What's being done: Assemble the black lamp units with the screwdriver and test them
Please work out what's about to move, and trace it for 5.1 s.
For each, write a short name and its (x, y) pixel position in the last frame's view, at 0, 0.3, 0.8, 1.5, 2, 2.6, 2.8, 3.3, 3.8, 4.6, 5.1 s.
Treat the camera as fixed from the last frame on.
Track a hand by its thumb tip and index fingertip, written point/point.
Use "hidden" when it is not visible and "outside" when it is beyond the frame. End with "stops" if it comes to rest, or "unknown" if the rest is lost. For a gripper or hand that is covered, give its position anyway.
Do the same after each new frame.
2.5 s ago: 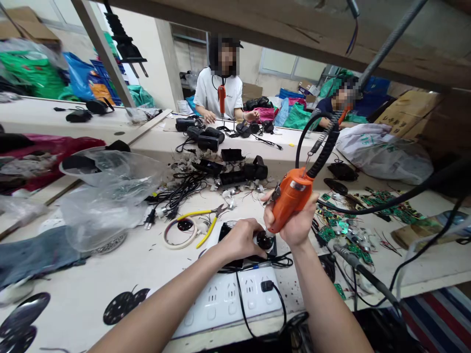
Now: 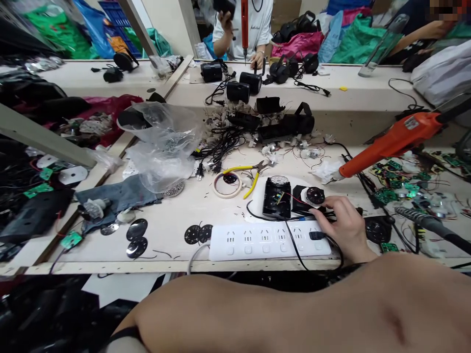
black lamp housing with cord: (277, 197) (277, 197) (281, 198) (283, 197) (303, 212) (304, 214) (301, 211) (306, 210) (307, 209) (307, 218) (299, 218)
motor module with black pattern disc: (313, 196) (313, 196) (305, 187) (314, 179) (316, 199) (307, 200) (305, 203) (306, 202) (308, 203) (307, 214) (296, 212)
right hand: (316, 209)/(321, 209) (321, 206)/(319, 206) (319, 192)/(316, 196) (330, 185)/(329, 190) (340, 205)/(336, 207) (335, 204)/(331, 210) (325, 206)/(324, 211) (325, 203)/(326, 205) (330, 203)/(327, 206) (331, 216)/(334, 223) (314, 211)/(317, 219)

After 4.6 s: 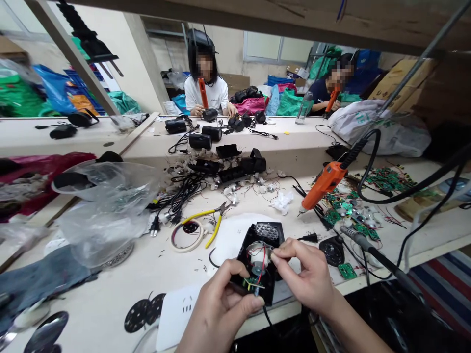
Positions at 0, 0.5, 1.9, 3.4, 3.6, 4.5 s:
black lamp housing with cord: (259, 263) (251, 265) (244, 269) (247, 268) (248, 276) (234, 288)
motor module with black pattern disc: (259, 258) (252, 257) (248, 259) (250, 257) (247, 268) (234, 280)
left hand: (262, 294)/(246, 284) (254, 286)/(240, 279) (250, 280)/(236, 277) (258, 286)/(243, 272) (227, 270)/(226, 242) (232, 253)/(240, 262)
right hand: (278, 256)/(279, 264) (266, 253)/(270, 260) (268, 256)/(260, 264) (266, 256)/(266, 263) (269, 269)/(267, 283) (257, 268)/(247, 278)

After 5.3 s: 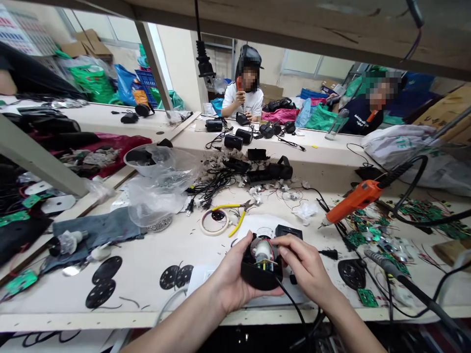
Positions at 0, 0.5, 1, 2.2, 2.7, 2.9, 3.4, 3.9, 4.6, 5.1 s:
black lamp housing with cord: (262, 265) (258, 268) (259, 270) (262, 258) (257, 260) (258, 259) (256, 255) (259, 256) (259, 259) (255, 257)
left hand: (252, 233)/(274, 249) (256, 240)/(272, 253) (256, 244)/(269, 250) (248, 233)/(259, 229) (251, 236)/(260, 231) (254, 236)/(262, 229) (250, 230)/(257, 226) (253, 232)/(261, 236) (257, 236)/(262, 242) (254, 238)/(258, 243)
right hand: (282, 249)/(270, 246) (280, 251)/(268, 253) (281, 252)/(269, 253) (283, 265)/(271, 258) (265, 256)/(258, 265) (263, 252)/(258, 261) (263, 253)/(254, 248) (288, 253)/(280, 253) (283, 251)/(271, 247) (312, 244)/(302, 238)

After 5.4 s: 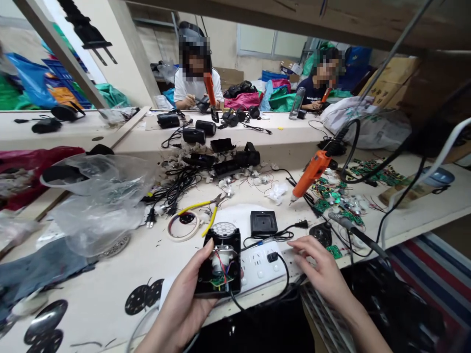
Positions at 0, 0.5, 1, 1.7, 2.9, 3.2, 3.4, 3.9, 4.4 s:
black lamp housing with cord: (220, 263) outside (295, 320) (298, 315) (287, 306) (286, 305) (287, 308) (286, 312) (287, 314)
motor module with black pattern disc: (222, 259) outside (296, 314) (299, 308) (288, 298) (287, 298) (288, 302) (288, 305) (288, 306)
left hand: (217, 245)/(221, 249) (269, 323)/outside (294, 294)/(302, 313) (288, 283)/(306, 303) (283, 290)/(292, 299) (284, 293)/(289, 298) (285, 298)/(289, 300) (286, 303)/(289, 305) (286, 301)/(292, 307)
right hand: (298, 252)/(289, 245) (296, 261)/(290, 261) (289, 257)/(291, 256) (277, 271)/(274, 239) (347, 352)/outside outside outside outside outside

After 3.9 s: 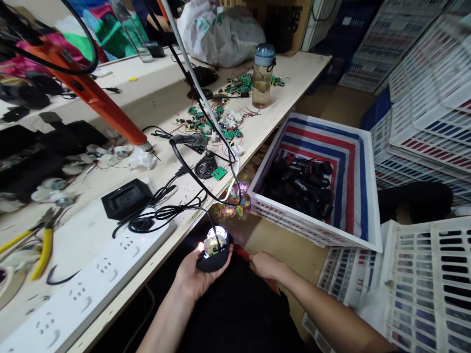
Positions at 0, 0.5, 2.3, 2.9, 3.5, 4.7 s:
black lamp housing with cord: (214, 250) (215, 250) (214, 257) (176, 311) (219, 261) (215, 267)
motor module with black pattern disc: (213, 244) (214, 245) (212, 252) (164, 309) (217, 257) (210, 264)
left hand: (207, 246)/(219, 242) (206, 244)/(220, 242) (202, 248)/(221, 246) (143, 300)/(185, 297) (205, 252)/(225, 253) (198, 255)/(221, 258)
right hand: (248, 270)/(250, 266) (247, 271)/(249, 266) (249, 269)/(247, 271) (227, 242)/(225, 235) (262, 254)/(260, 247) (254, 259)/(251, 253)

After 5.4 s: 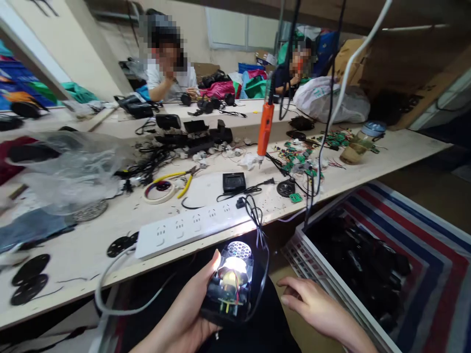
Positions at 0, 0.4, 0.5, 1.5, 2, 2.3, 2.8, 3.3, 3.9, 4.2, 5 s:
orange electric screwdriver: (265, 129) (265, 129) (265, 129) (265, 129) (265, 129) (265, 129) (265, 129) (255, 128) (234, 114) (233, 118) (224, 118)
black lamp housing with cord: (230, 286) (181, 198) (182, 193) (193, 188) (198, 180) (197, 183) (194, 184) (190, 178) stops
motor module with black pattern disc: (231, 277) (183, 194) (186, 190) (195, 187) (202, 182) (214, 166) (229, 175) (230, 179) stops
left hand: (225, 254)/(238, 270) (173, 180)/(188, 188) (177, 177)/(187, 186) (188, 172)/(199, 181) (194, 164)/(205, 176) (194, 166)/(207, 176) (197, 170)/(196, 167) (235, 187)/(232, 172) (234, 189)/(231, 179) stops

